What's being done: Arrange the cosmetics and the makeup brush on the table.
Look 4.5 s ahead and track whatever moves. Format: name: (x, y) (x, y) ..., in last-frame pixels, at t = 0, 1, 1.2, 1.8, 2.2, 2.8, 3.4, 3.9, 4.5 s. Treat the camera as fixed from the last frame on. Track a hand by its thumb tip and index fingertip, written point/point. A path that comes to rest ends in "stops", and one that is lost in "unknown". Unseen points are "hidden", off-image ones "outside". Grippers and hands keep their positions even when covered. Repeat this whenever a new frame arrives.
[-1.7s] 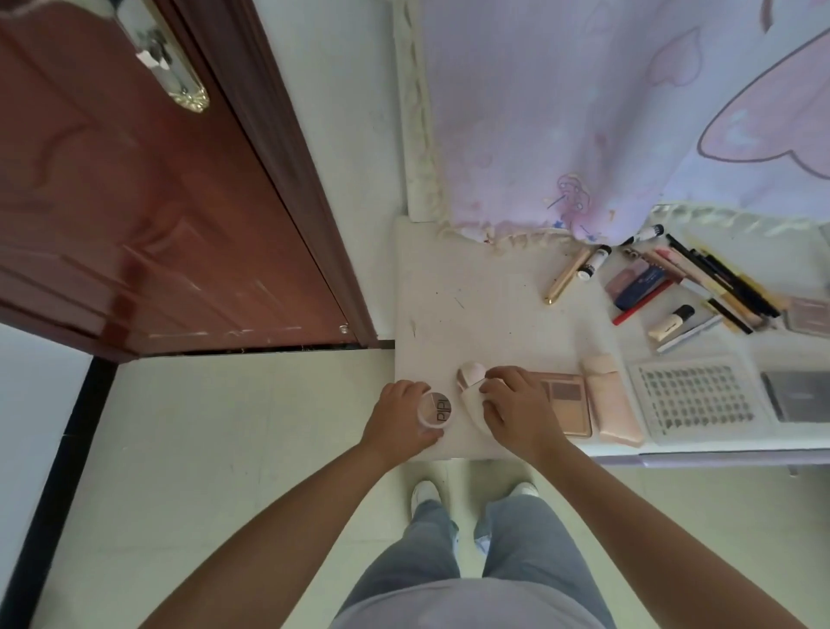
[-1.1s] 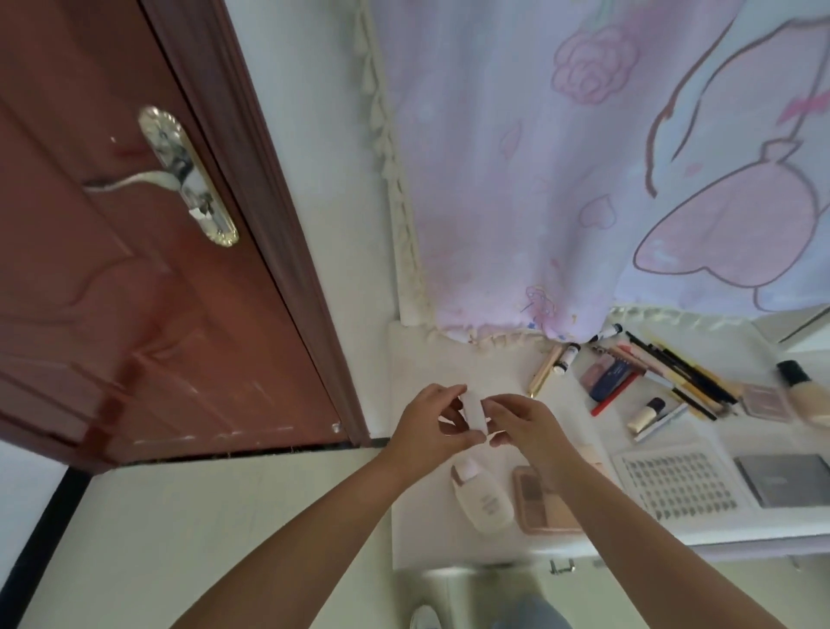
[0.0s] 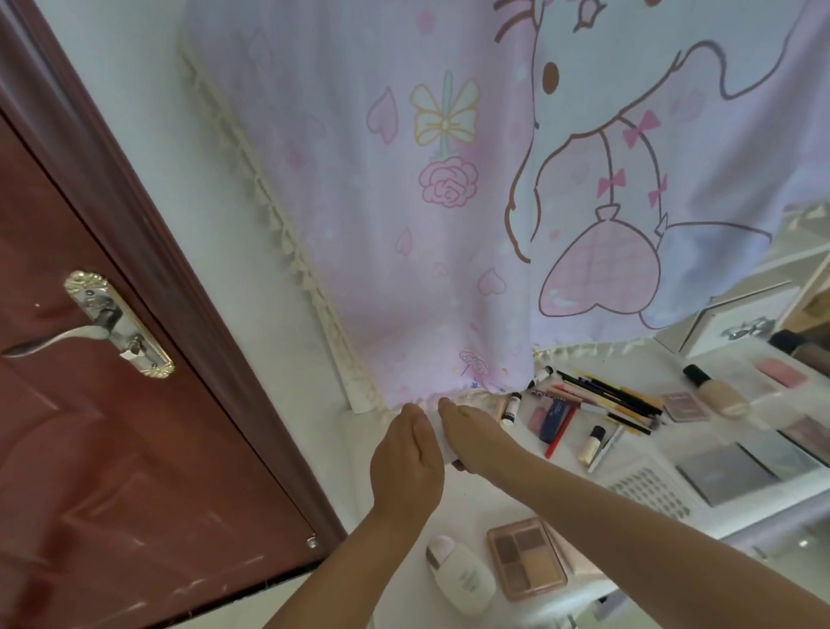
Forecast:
round three-shade concealer pot: (438, 437) (424, 497) (413, 518) (380, 596) (399, 609) (407, 604) stops
clear round lid with black lettering: (445, 434) (434, 492) (422, 513) (430, 537) (414, 546) (407, 556) stops
white oval bottle: (462, 575) (462, 575) (462, 575) (462, 575) (462, 575) (462, 575) (462, 575) (454, 577) (466, 516)
left hand: (418, 417)/(428, 424) (403, 472)/(429, 487) (396, 496)/(420, 509) (381, 557)/(400, 581) outside/(394, 601) (416, 621)/(395, 592) (394, 614)/(385, 590) (392, 605)/(380, 574) (473, 544)/(441, 505)
right hand: (448, 402)/(438, 426) (428, 478)/(415, 468) (416, 516)/(405, 484) (433, 561)/(419, 515) (418, 560)/(397, 522) (421, 551)/(416, 508) (435, 537)/(459, 520) (445, 542)/(460, 546) (466, 473)/(479, 491)

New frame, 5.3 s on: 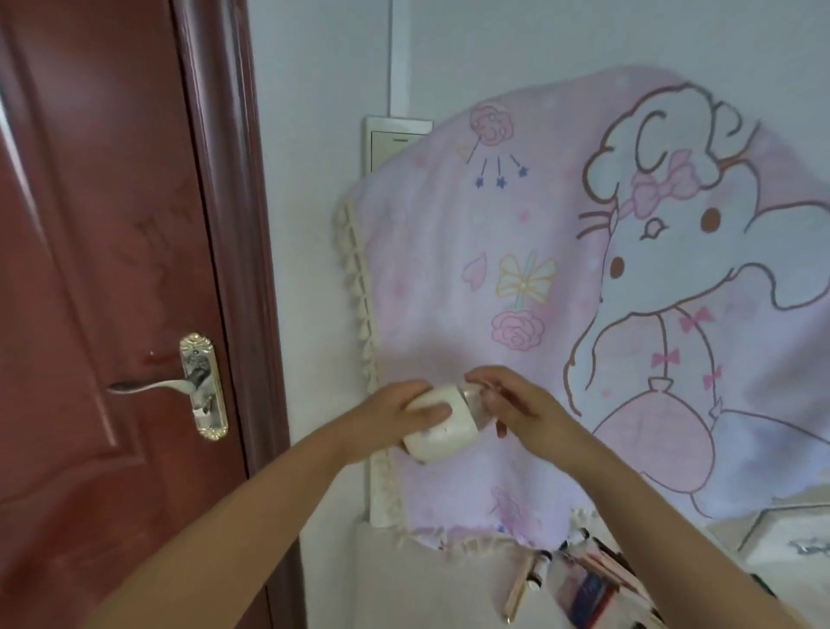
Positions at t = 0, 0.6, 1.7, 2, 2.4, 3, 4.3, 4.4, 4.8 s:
white oval bottle: (447, 420) (433, 381) (436, 614) outside outside outside stops
pink four-pan makeup palette: outside outside outside outside outside outside (633, 467) (640, 462) (656, 463)
left hand: (448, 410)/(446, 412) (437, 379)/(432, 362) outside/(426, 616) outside outside outside (608, 475)/(569, 440) (608, 469)/(576, 432) (602, 471)/(595, 435)
right hand: (478, 388)/(464, 383) (462, 350)/(452, 348) (455, 596)/(451, 583) outside outside outside (633, 478)/(612, 462) (635, 474)/(614, 458) (637, 465)/(614, 451)

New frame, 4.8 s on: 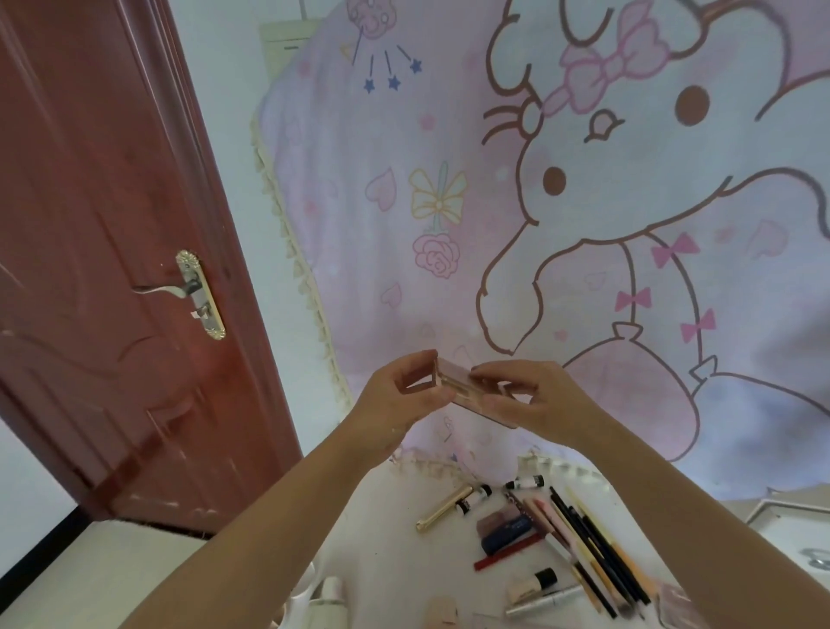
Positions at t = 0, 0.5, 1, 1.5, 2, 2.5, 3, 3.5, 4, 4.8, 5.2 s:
pink four-pan makeup palette: (472, 392) (415, 502) outside outside stops
peach cosmetic tube: (442, 616) (442, 616) (442, 616) (442, 616) (442, 616) (442, 616) (446, 622) (475, 410) (448, 455) (423, 404) (419, 504)
left hand: (444, 397)/(444, 360) (372, 531)/(384, 490) outside outside outside outside outside/(410, 594) (473, 418)/(462, 398) (437, 454)/(441, 446) (419, 410)/(427, 407) (410, 513)/(420, 509)
right hand: (473, 394)/(456, 378) (454, 409)/(439, 449) (393, 549)/(394, 579) (398, 545)/(400, 570) (417, 548)/(434, 577) (422, 615)/(434, 584) (450, 570)/(461, 566) (502, 391)/(508, 412) (473, 432)/(471, 448) (479, 394)/(461, 385) (464, 488)/(458, 481)

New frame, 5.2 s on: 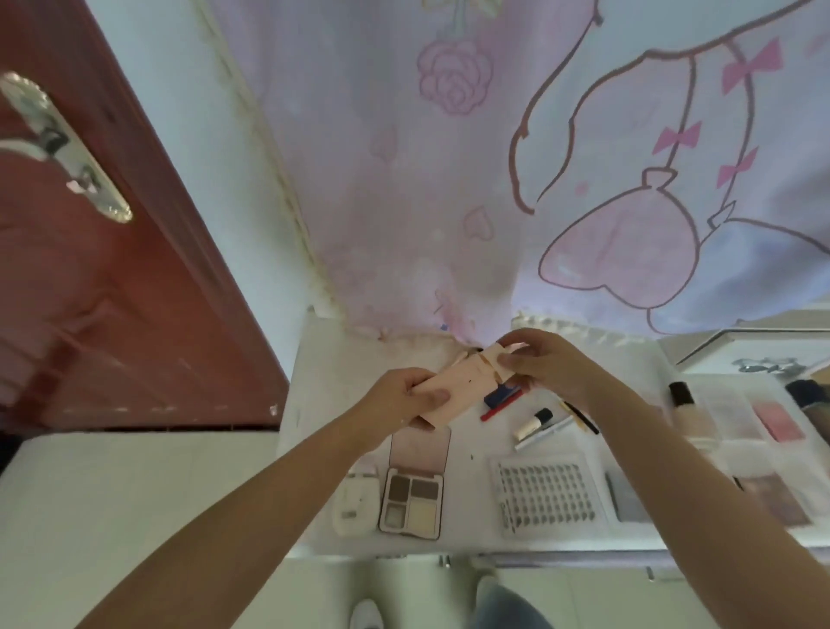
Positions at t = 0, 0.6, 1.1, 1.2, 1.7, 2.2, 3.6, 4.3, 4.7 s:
peach cosmetic tube: (460, 385) (478, 515) (476, 509) (480, 503) stops
clear false eyelash box: (545, 494) (545, 494) (545, 494) (545, 494) (530, 497) (592, 395) (726, 140) (782, 120) (763, 136)
left hand: (447, 394)/(453, 387) (476, 536)/(465, 530) (463, 524)/(439, 539) (463, 520)/(449, 540) (496, 523)/(478, 515) (549, 396)/(539, 370) (613, 106)/(632, 112) (747, 165)/(633, 54) (683, 210)/(692, 71)
right hand: (497, 361)/(489, 356) (472, 469)/(458, 467) (487, 456)/(474, 449) (516, 474)/(504, 459) (557, 544)/(529, 466) (633, 444)/(578, 373) (771, 148)/(815, 141) (794, 134)/(822, 122) (751, 169)/(770, 168)

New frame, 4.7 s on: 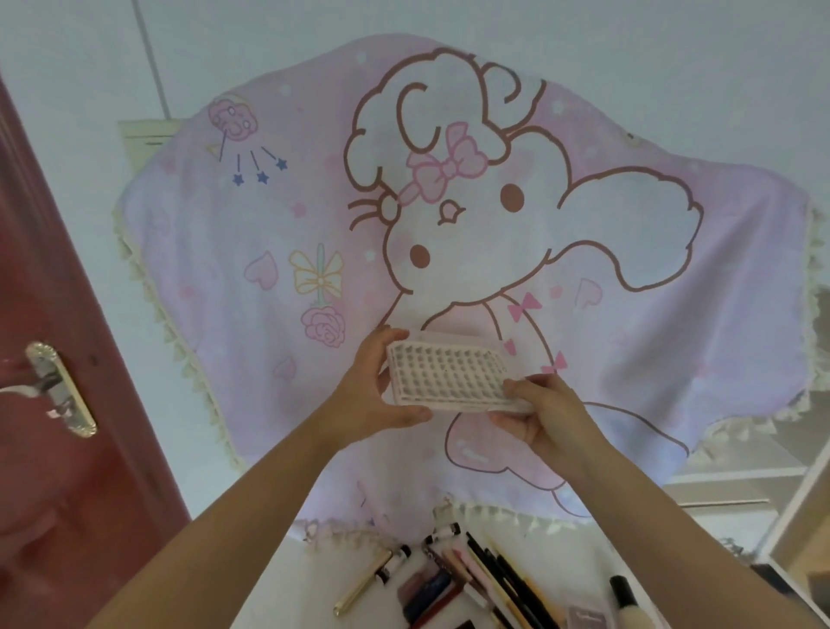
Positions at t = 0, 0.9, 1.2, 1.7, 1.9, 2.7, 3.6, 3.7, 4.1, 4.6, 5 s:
clear false eyelash box: (453, 375) (450, 566) outside outside outside outside outside stops
gray rectangular powder compact: outside outside outside outside outside outside outside outside (529, 519) (542, 525) (544, 611)
left hand: (433, 421)/(414, 336) (412, 582)/(420, 495) outside/(397, 582) outside outside outside outside (542, 621)/(541, 613) (534, 569)/(499, 509) (540, 571)/(509, 516) outside/(524, 604)
right hand: (499, 384)/(511, 381) (464, 561)/(450, 532) outside/(429, 600) (486, 618)/outside (483, 618)/outside (509, 628)/(498, 611) outside/(547, 611) (571, 625)/(550, 588) (552, 504)/(532, 480) (564, 562)/(525, 522) outside/(520, 600)

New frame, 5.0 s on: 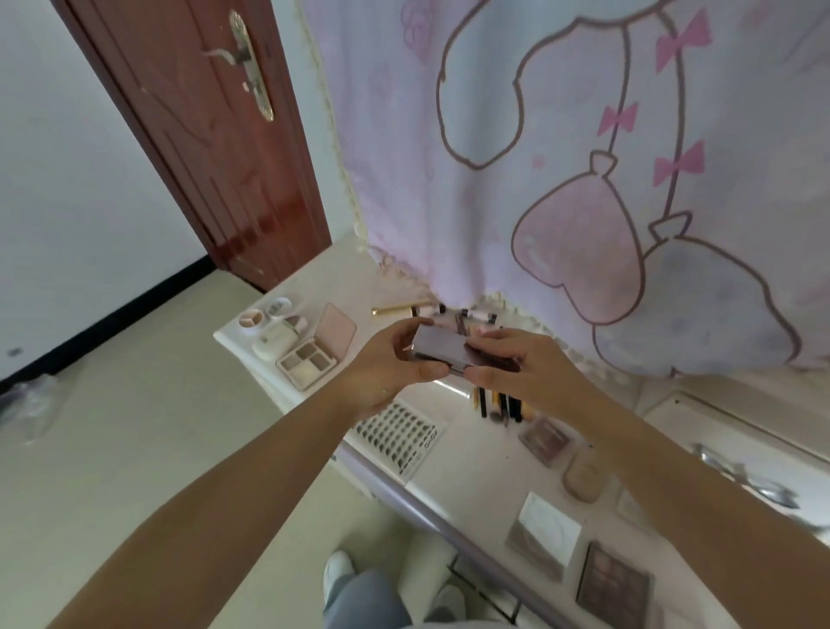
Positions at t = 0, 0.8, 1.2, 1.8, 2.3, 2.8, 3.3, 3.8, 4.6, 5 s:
gray rectangular powder compact: (464, 353) (463, 504) (457, 498) stops
shiny silver square compact: (545, 534) (545, 534) (545, 534) (545, 534) (541, 534) (606, 471) (702, 462) (622, 419) (662, 438) (653, 416)
left hand: (438, 378)/(447, 335) (440, 521)/(437, 486) (435, 518)/(432, 510) (452, 512)/(448, 509) (504, 531)/(505, 477) (559, 498)/(593, 415) (640, 411)/(667, 420) (588, 415)/(606, 411) (609, 429)/(625, 393) (606, 408)/(630, 403)
right hand: (460, 365)/(453, 337) (488, 455)/(491, 480) (482, 441)/(483, 461) (521, 542)/(530, 480) (535, 561)/(547, 526) (614, 516)/(649, 480) (743, 408)/(735, 401) (670, 424)/(647, 404) (655, 439)/(665, 429) (650, 419)/(644, 422)

